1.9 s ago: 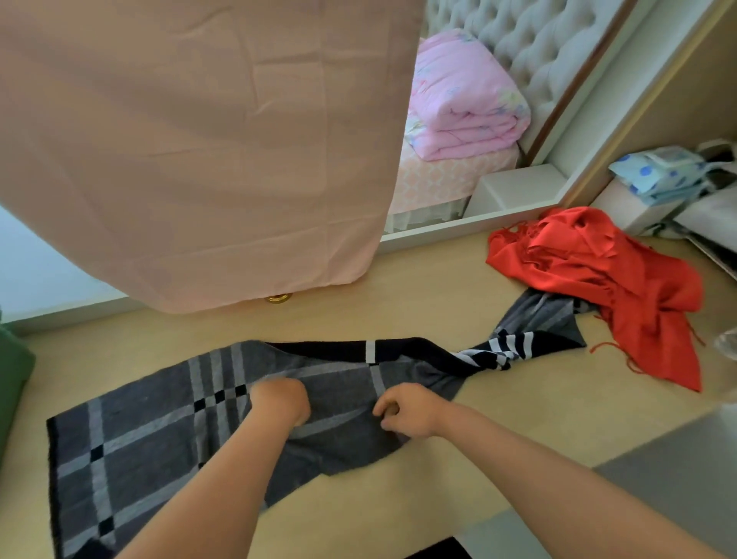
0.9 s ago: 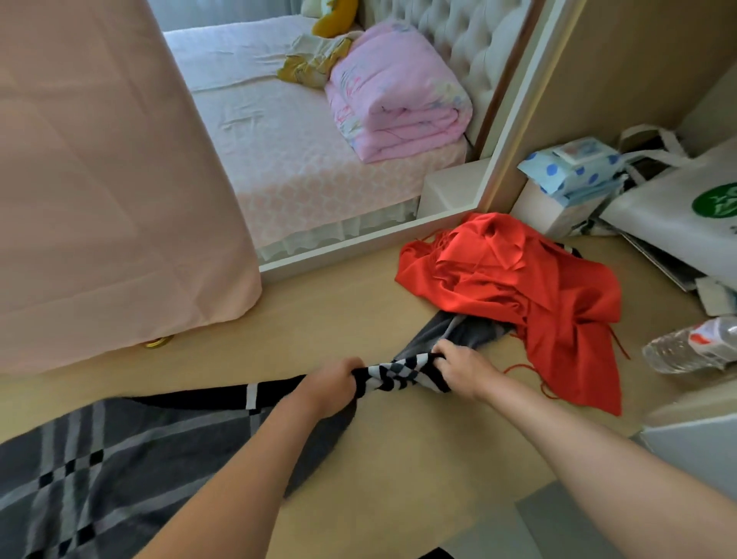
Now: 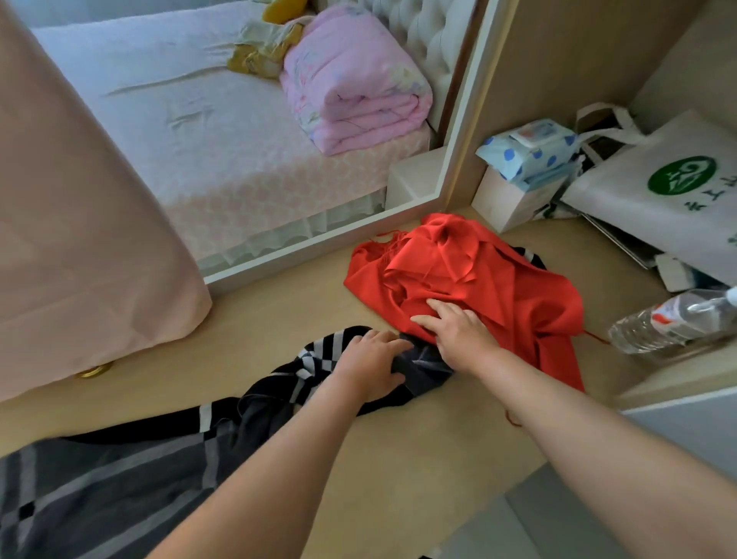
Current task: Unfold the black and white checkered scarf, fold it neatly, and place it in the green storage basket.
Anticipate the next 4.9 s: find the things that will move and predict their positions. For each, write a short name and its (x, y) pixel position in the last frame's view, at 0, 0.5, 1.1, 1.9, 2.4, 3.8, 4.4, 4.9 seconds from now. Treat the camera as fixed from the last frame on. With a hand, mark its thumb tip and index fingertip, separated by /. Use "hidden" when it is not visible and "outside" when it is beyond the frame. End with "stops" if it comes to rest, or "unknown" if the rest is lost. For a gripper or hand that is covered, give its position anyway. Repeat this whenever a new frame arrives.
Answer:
black, white and gray checkered scarf: (256, 415) (292, 373) (321, 367) (327, 350) (375, 356) (453, 322) stops
red fringed scarf: (472, 282) (474, 266) (479, 271) (469, 260) (466, 269) (475, 262) (470, 246) (471, 243)
left hand: (402, 374)/(411, 339) (380, 349)/(397, 354) (428, 333)/(440, 321) (424, 322)/(428, 289) (380, 296)/(380, 299) (437, 241)/(439, 233) (457, 281)/(455, 234) (438, 278)/(437, 266)
right hand: (440, 335)/(413, 313) (471, 292)/(451, 272) (456, 313)/(429, 289) (485, 287)/(462, 245) (510, 224)/(507, 229) (547, 250)/(533, 240) (507, 264)/(491, 250) (506, 271)/(499, 240)

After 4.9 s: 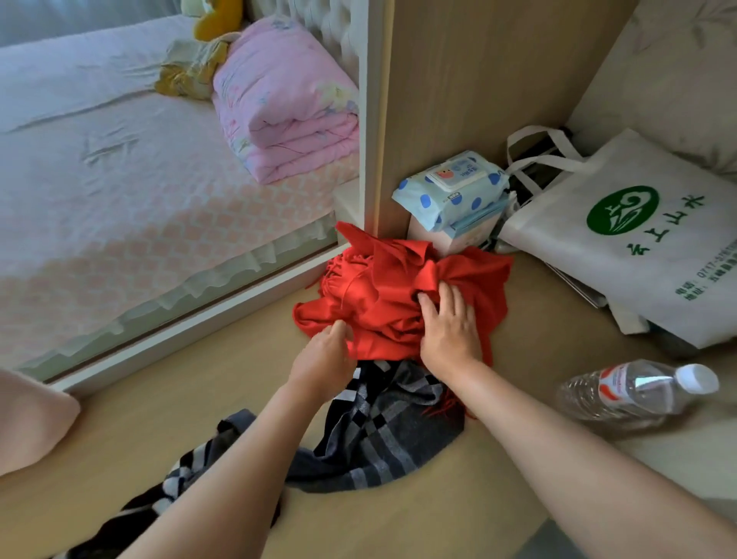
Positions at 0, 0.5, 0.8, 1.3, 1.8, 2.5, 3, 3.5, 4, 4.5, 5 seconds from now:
black, white and gray checkered scarf: (346, 449) (215, 551) (183, 556) outside outside outside outside outside (112, 506) (160, 550) (160, 513)
left hand: (352, 355)/(351, 339) (247, 469)/(263, 439) (189, 471)/(203, 435) outside/(83, 542) outside (10, 544)/(22, 501) outside/(164, 535) (181, 492)/(207, 466) (254, 457)/(275, 448) (249, 438)/(253, 434) (206, 381)/(214, 396)
right hand: (433, 335)/(425, 297) (320, 447)/(313, 444) (376, 395)/(377, 377) (250, 504)/(227, 482) outside (164, 405)/(112, 371) (298, 440)/(281, 415) (283, 462)/(287, 443) (336, 447)/(334, 449) (343, 463)/(344, 439) (366, 332)/(363, 329)

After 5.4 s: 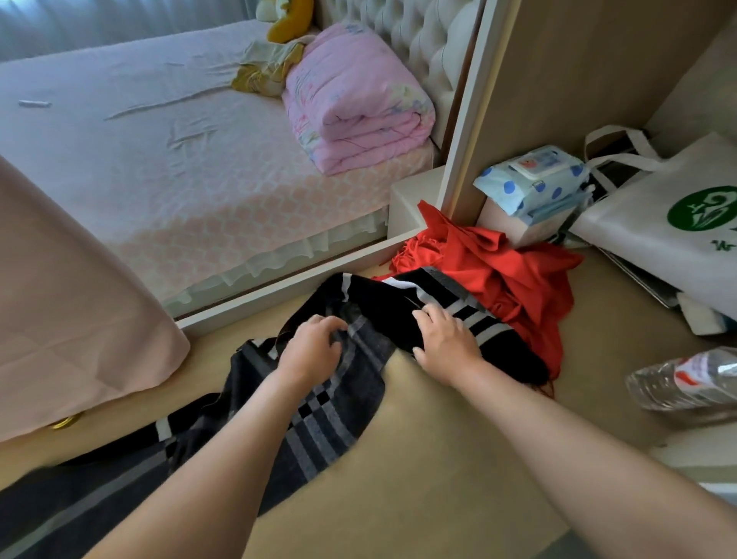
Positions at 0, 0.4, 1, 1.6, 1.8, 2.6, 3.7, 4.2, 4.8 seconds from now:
black, white and gray checkered scarf: (322, 409) (275, 390) (342, 429) (308, 447) (328, 426) (246, 450) (113, 541) (117, 525) (128, 546)
left hand: (337, 337)/(347, 320) (365, 392)/(363, 376) (371, 339)/(384, 345) (319, 345)/(324, 352) (330, 319)/(322, 284) (341, 442)/(324, 382) outside outside outside/(42, 554)
right hand: (413, 348)/(418, 319) (422, 340)/(422, 346) (412, 360)/(418, 356) (464, 413)/(465, 408) (478, 329)/(494, 293) (392, 394)/(409, 380) outside outside/(18, 520) outside/(152, 529)

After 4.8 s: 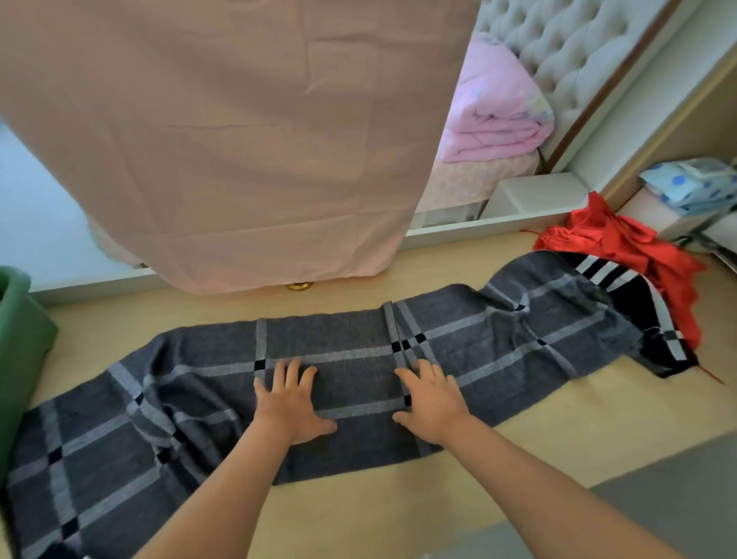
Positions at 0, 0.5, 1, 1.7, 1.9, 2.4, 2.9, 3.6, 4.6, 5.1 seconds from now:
black, white and gray checkered scarf: (368, 375) (395, 382) (376, 391) (310, 414) (316, 415) (301, 423) (336, 408) (456, 387) (411, 388) (411, 388)
left hand: (336, 427)/(316, 362) (392, 427)/(371, 378) (206, 461)/(197, 441) (97, 497)/(107, 458) (140, 532)/(103, 454) (79, 539)/(81, 478) (270, 394)/(275, 370) (474, 333)/(466, 299) (499, 316)/(497, 294) (307, 375)/(304, 352)
right hand: (391, 411)/(398, 362) (444, 387)/(455, 351) (302, 467)/(286, 429) (221, 507)/(219, 456) (221, 506)/(218, 454) (169, 536)/(172, 483) (360, 376)/(362, 343) (512, 326)/(520, 292) (546, 325)/(548, 304) (338, 381)/(330, 361)

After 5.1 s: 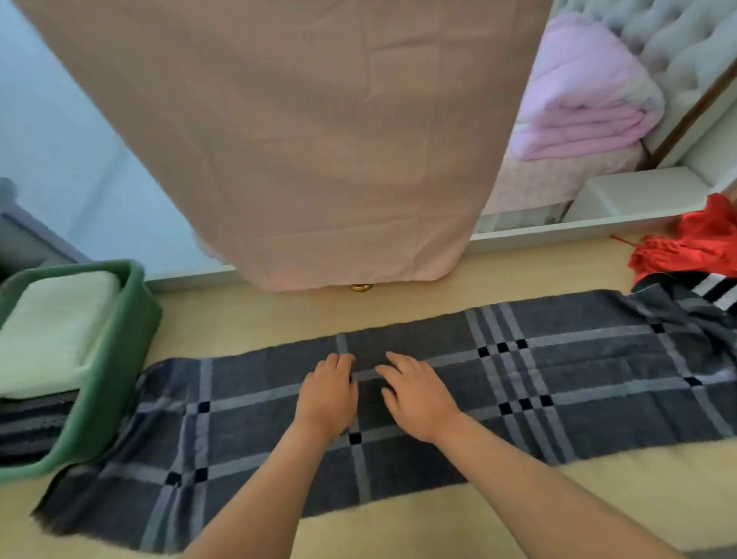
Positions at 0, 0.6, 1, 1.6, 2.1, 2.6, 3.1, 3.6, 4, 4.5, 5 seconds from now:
black, white and gray checkered scarf: (443, 386) (379, 389) (384, 385) (484, 372) (491, 366) (485, 362) (475, 372) (493, 388) (509, 390) (527, 387) (529, 390)
left hand: (355, 375)/(353, 353) (71, 517)/(56, 497) (77, 514)/(82, 507) (252, 444)/(262, 420) (279, 508)/(285, 470) (277, 477)/(295, 463) (282, 434)/(297, 418) (337, 358)/(346, 346) (339, 363)/(344, 331) (355, 356)/(357, 332) (352, 362)/(345, 331)
right hand: (384, 385)/(378, 364) (149, 512)/(135, 479) (134, 507)/(128, 480) (317, 398)/(304, 392) (341, 465)/(342, 434) (379, 447)/(374, 442) (346, 431)/(341, 410) (412, 361)/(405, 382) (410, 357)/(433, 335) (452, 323)/(441, 340) (472, 329)/(467, 325)

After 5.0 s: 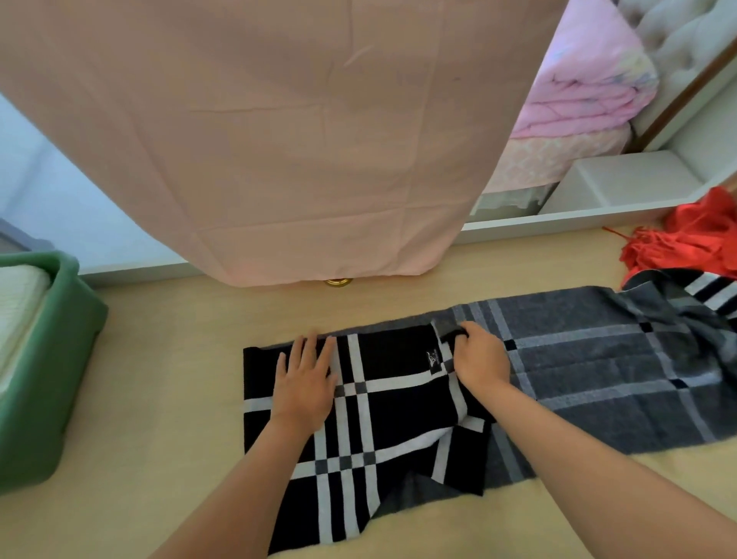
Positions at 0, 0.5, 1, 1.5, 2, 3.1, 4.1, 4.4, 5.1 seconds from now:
black, white and gray checkered scarf: (512, 380) (480, 396) (471, 384) (497, 373) (504, 377) (468, 405) (410, 405) stops
left hand: (335, 368)/(327, 333) (278, 353)/(268, 352) (243, 348)/(250, 349) (324, 380)/(326, 372) (331, 475)/(316, 442) (276, 465)/(249, 434) (283, 458)/(264, 407) (228, 457)/(210, 407) (331, 490)/(333, 456)
right hand: (465, 331)/(460, 325) (472, 315)/(471, 334) (462, 306)/(467, 321) (429, 397)/(433, 394) (454, 450)/(450, 446) (419, 442)/(415, 432) (371, 442)/(372, 396) (311, 456)/(322, 405) (353, 499)/(361, 507)

